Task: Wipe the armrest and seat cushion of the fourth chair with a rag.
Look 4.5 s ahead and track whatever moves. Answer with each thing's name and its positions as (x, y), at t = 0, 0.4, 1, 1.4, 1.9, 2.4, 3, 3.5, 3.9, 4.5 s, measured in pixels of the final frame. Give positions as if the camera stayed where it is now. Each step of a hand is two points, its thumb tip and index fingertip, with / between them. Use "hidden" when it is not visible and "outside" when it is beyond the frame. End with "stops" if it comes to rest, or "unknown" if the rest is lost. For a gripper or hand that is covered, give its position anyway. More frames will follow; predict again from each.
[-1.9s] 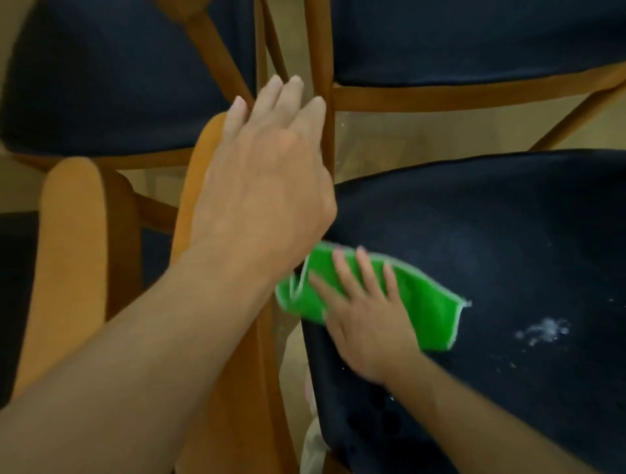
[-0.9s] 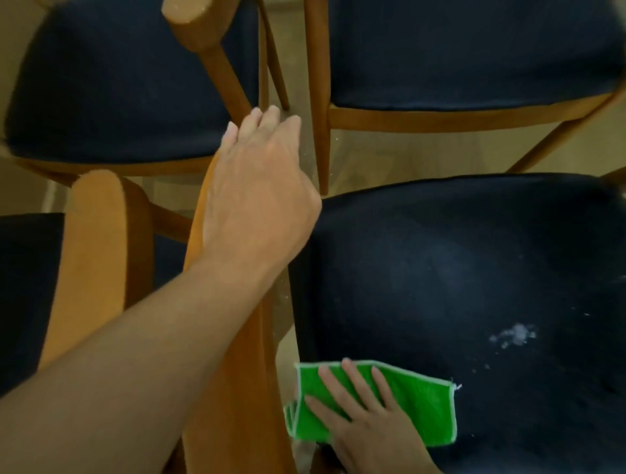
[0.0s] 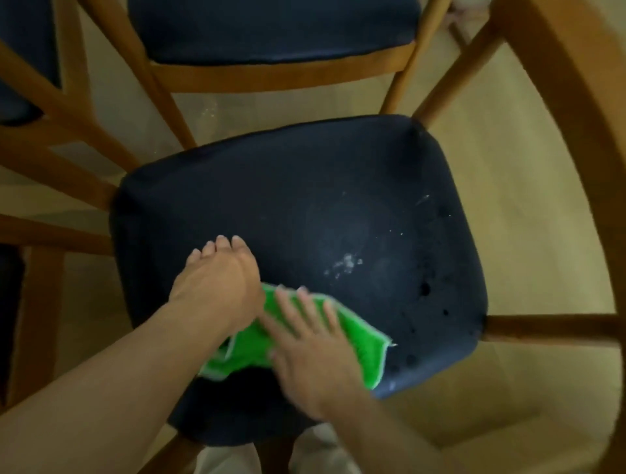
green cleaning rag: (298, 334) (367, 284) (383, 239) (401, 214) (373, 244) (384, 237) (330, 300) (398, 196) (337, 284) (367, 282)
left hand: (245, 274)/(230, 234) (264, 272)/(229, 197) (256, 273)/(243, 216) (255, 275)/(246, 219) (254, 275)/(245, 220) (254, 275)/(245, 219) (252, 272)/(248, 218) (255, 277)/(241, 220) (244, 256)/(242, 212) (255, 274)/(245, 214)
right hand: (271, 347)/(255, 302) (325, 283)/(342, 249) (346, 239)/(365, 201) (375, 219)/(391, 181) (354, 248)/(365, 210) (408, 210)/(413, 205) (309, 319)/(306, 290) (385, 176)/(411, 153) (308, 281)/(314, 243) (340, 275)/(352, 237)

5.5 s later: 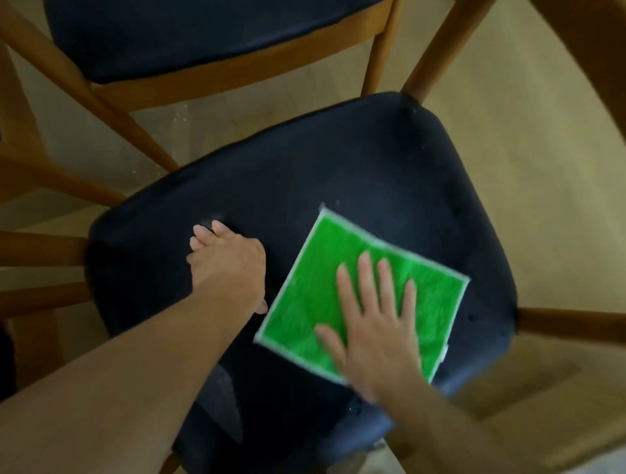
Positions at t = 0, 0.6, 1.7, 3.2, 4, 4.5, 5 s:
green cleaning rag: (360, 303) (398, 149) (392, 175) (323, 399) (438, 325) (359, 227) (274, 308)
left hand: (257, 307)/(236, 242) (259, 311)/(218, 231) (258, 306)/(212, 222) (232, 413)/(217, 424) (270, 382)/(244, 408) (225, 357)/(216, 379) (188, 303)/(182, 313)
right hand: (320, 317)/(343, 266) (381, 119)/(396, 92) (350, 152)/(383, 120) (367, 458)/(298, 444) (388, 368)/(442, 299) (327, 244)/(354, 196) (264, 333)/(241, 289)

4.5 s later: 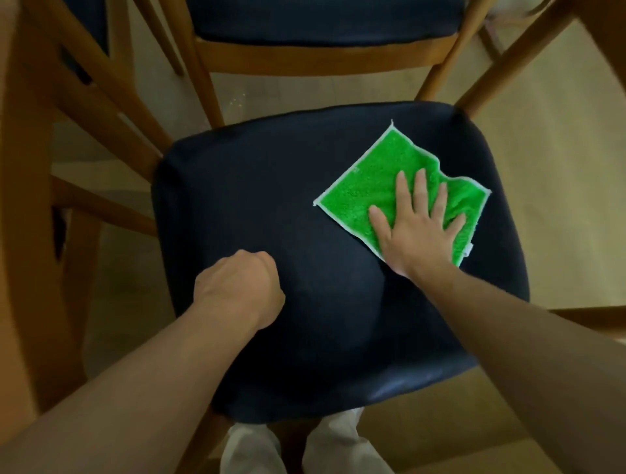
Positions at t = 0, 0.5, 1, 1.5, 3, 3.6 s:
green cleaning rag: (403, 200) (314, 252) (301, 290) outside outside hidden
left hand: (263, 281)/(255, 293) (246, 223)/(236, 232) (242, 209)/(239, 227) outside outside unknown
right hand: (374, 207)/(402, 176) (301, 271)/(287, 230) (268, 294)/(258, 276) outside outside unknown

